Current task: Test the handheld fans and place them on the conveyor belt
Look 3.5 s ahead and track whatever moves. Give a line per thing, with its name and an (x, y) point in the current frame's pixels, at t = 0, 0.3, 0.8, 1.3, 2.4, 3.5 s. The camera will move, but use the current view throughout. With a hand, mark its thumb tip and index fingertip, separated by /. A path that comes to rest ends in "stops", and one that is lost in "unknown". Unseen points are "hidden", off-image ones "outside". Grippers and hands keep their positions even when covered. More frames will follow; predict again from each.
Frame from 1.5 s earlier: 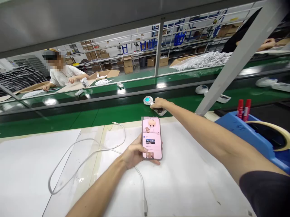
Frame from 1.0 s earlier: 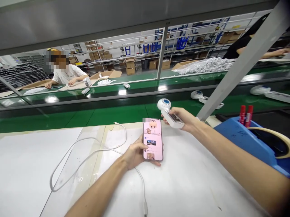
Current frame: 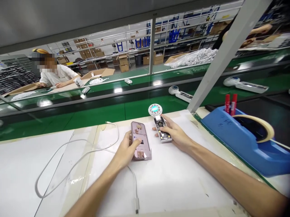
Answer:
white handheld fan with blue hub: (159, 124) (141, 122) (111, 124) (113, 126) (128, 129) (131, 132)
white handheld fan with blue hub: (181, 95) (181, 95) (181, 95) hidden (154, 128) (156, 128)
left hand: (139, 137)/(137, 132) (136, 136)/(135, 137) (120, 125)/(118, 125) (118, 129)/(117, 125) (133, 138)/(127, 123) (137, 141)/(131, 125)
right hand: (159, 127)/(159, 114) (142, 126)/(142, 109) (148, 102)/(153, 92) unknown

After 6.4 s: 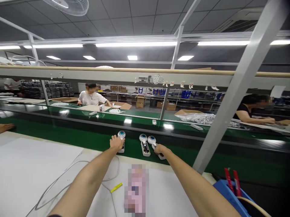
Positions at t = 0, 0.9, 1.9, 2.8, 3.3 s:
white handheld fan with blue hub: (121, 142) (114, 140) stops
left hand: (125, 138)/(122, 137) (127, 187)/(135, 177) (127, 185)/(134, 180) (126, 187)/(133, 186) (124, 186)/(133, 186)

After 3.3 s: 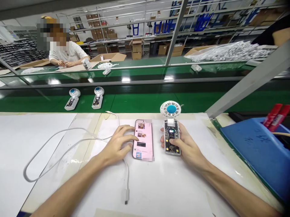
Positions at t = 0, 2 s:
white handheld fan with blue hub: (172, 128) (204, 86)
right hand: (170, 137)/(170, 121) (170, 86)/(178, 83)

